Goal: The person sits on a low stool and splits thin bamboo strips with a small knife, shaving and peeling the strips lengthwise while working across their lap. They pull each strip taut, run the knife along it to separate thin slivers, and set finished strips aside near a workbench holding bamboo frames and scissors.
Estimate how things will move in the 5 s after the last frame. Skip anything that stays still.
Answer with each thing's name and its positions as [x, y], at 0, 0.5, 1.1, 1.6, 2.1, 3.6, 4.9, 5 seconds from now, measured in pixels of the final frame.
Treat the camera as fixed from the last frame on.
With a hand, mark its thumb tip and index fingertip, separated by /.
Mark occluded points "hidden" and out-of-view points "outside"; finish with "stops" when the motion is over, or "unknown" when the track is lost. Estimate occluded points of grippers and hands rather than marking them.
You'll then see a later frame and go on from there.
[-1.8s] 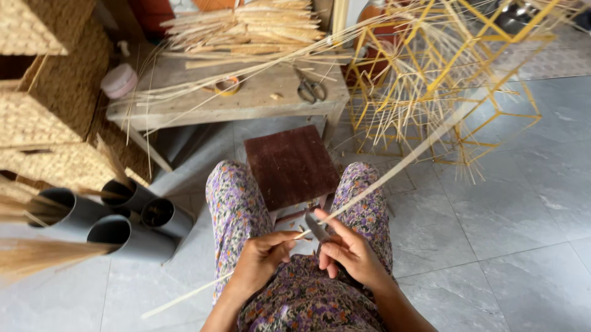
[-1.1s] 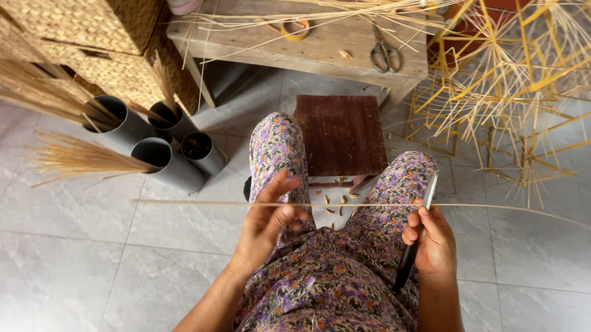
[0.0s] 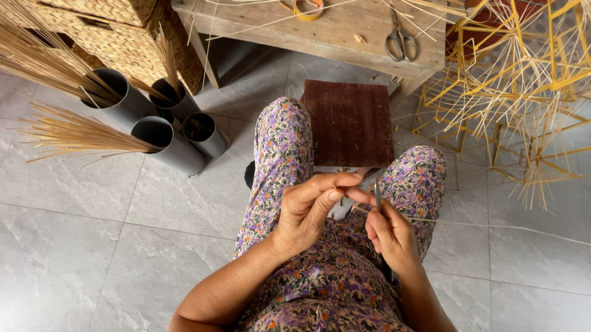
small knife with black handle: [382, 226] [411, 244] [409, 249] [405, 257] [395, 265] [389, 264] [393, 255] [393, 255]
long thin bamboo strip: [439, 222] [456, 214] [478, 162] [475, 158] [457, 166] [455, 164] stops
left hand: [341, 192]/[356, 178] [366, 196]/[379, 186] [391, 207]/[404, 197] [391, 223]/[405, 205] [376, 230]/[390, 217] [374, 237]/[384, 227] [380, 230]/[386, 218] [378, 228]/[384, 218]
right hand: [373, 211]/[366, 194] [423, 237]/[399, 196] [415, 239]/[402, 199] [410, 249]/[394, 210] [403, 259]/[386, 221] [395, 263]/[383, 237] [402, 253]/[390, 233] [404, 254]/[390, 233]

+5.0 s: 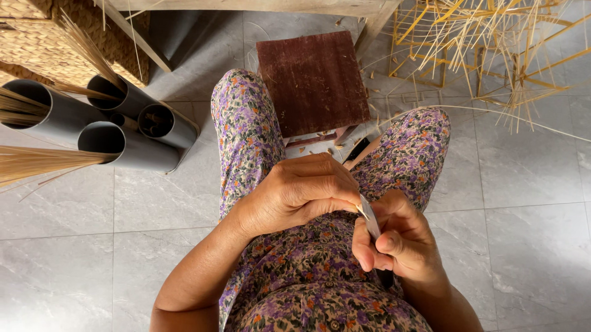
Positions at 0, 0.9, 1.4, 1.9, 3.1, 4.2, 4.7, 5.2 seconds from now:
small knife with black handle: [378, 240] [358, 233] [350, 226] [349, 225] [359, 211] stops
long thin bamboo strip: [434, 107] [439, 141] [441, 158] [439, 126] [445, 101] [452, 110] [443, 100] [444, 112]
left hand: [353, 214]/[357, 200] [344, 214]/[334, 197] [329, 191]/[329, 187] [335, 192]/[331, 188] [338, 207]/[334, 205] [333, 199]/[329, 213] [339, 199]/[331, 210] [326, 187]/[333, 184]
right hand: [390, 237]/[371, 213] [365, 234]/[352, 204] [343, 226]/[350, 195] [342, 225]/[340, 182] [353, 211]/[354, 173] [342, 205]/[348, 170] [350, 209]/[345, 182] [348, 210]/[339, 179]

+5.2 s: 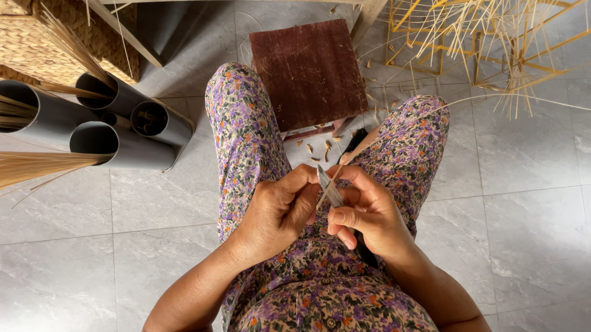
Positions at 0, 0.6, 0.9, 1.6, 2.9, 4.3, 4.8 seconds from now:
small knife with black handle: [344, 210] [346, 209] [348, 209] [358, 236] [343, 252] [337, 238] [338, 234]
long thin bamboo strip: [432, 112] [436, 131] [431, 165] [430, 189] [419, 134] stops
left hand: [314, 188]/[321, 185] [305, 184]/[312, 179] [314, 186]/[301, 168] [322, 189]/[329, 175] [314, 210]/[320, 195] [306, 196]/[317, 178] [301, 191]/[312, 175]
right hand: [336, 211]/[328, 179] [335, 210]/[336, 159] [340, 201]/[324, 159] [359, 222]/[332, 173] [342, 253]/[325, 206] [332, 232]/[324, 198] [330, 219]/[320, 192]

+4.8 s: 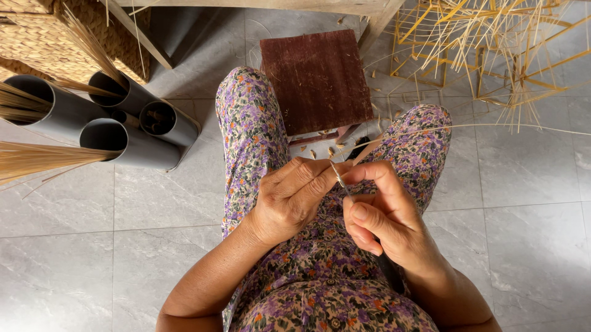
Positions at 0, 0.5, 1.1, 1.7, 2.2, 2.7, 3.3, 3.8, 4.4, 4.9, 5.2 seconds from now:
small knife with black handle: [363, 219] [366, 222] [363, 223] [350, 217] [355, 214] [369, 199] [389, 199] [355, 215] [362, 219] stops
long thin bamboo strip: [443, 126] [442, 128] [440, 134] [441, 141] [437, 147] [421, 158] [420, 148] [410, 171] [435, 142] [434, 132] [435, 129]
left hand: [326, 181]/[341, 164] [329, 181]/[334, 173] [327, 179]/[326, 173] [306, 160]/[308, 158] [288, 152]/[290, 153] [274, 147]/[277, 150] [297, 158]/[297, 152] [319, 169]/[327, 174] [339, 196]/[333, 192] [342, 209]/[332, 207] [334, 215]/[327, 216]
right hand: [356, 205]/[345, 181] [371, 200]/[347, 191] [371, 198]/[343, 176] [342, 211]/[343, 156] [346, 208]/[336, 167] [375, 174]/[345, 149] [390, 173]/[369, 146] [342, 210]/[339, 165] [348, 205]/[350, 180] [348, 207]/[350, 195] [353, 201]/[357, 198]

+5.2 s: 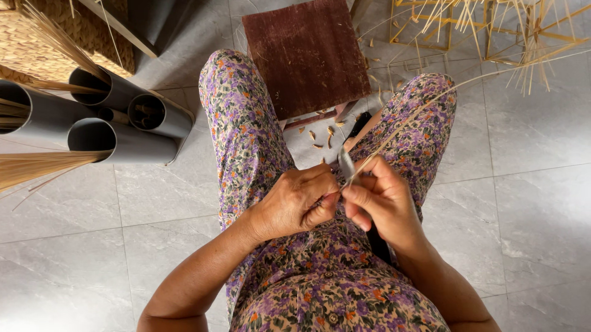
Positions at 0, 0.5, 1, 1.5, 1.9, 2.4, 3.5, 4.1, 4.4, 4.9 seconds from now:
small knife with black handle: [360, 201] [370, 197] [365, 199] [367, 196] [376, 193] [370, 198] [378, 185] [377, 185] [413, 174] [369, 181]
long thin bamboo strip: [434, 100] [445, 106] [447, 113] [439, 100] [444, 104] [445, 109] [407, 135] [430, 122] [388, 150] [417, 121]
left hand: [333, 200]/[326, 201] [343, 193]/[349, 176] [335, 176]/[340, 171] [323, 189]/[331, 182] [321, 195]/[333, 191] [345, 187]/[352, 183] [274, 199]/[280, 158] [297, 196]/[311, 184] [241, 213]/[253, 202] [331, 187]/[335, 162]
right hand: [352, 184]/[356, 179] [359, 183]/[362, 170] [349, 184]/[351, 164] [357, 176]/[355, 164] [367, 167]/[365, 158] [353, 180]/[354, 161] [365, 162]/[368, 155] [366, 162]/[365, 153] [403, 147]/[404, 142] [354, 162]/[356, 157]

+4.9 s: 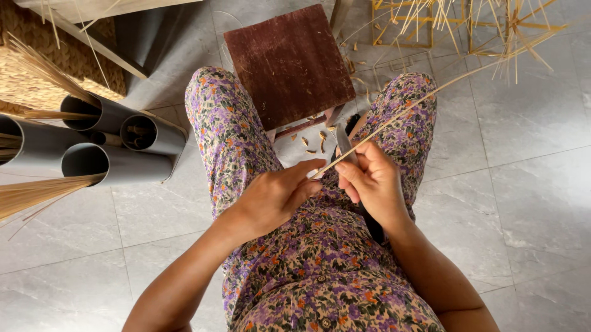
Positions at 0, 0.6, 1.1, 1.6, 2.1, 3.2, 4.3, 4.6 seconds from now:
small knife with black handle: [357, 181] [393, 175] [375, 178] [359, 185] [403, 172] [386, 194] [379, 191] [403, 185]
long thin bamboo strip: [397, 117] [356, 158] [361, 152] [364, 151] [353, 163] [364, 164] [371, 155] [366, 159]
left hand: [318, 189]/[320, 164] [268, 202]/[276, 199] [286, 198]/[291, 175] [308, 184]/[323, 168] [239, 220]/[252, 205] [314, 190]/[320, 184] [321, 183]/[328, 178] [287, 190]/[296, 187]
right hand: [341, 163]/[342, 158] [383, 149]/[384, 143] [360, 155]/[363, 151] [344, 169]/[347, 159] [391, 147]/[392, 143] [376, 166]/[375, 161] [368, 166]/[366, 153] [395, 156]/[393, 147]

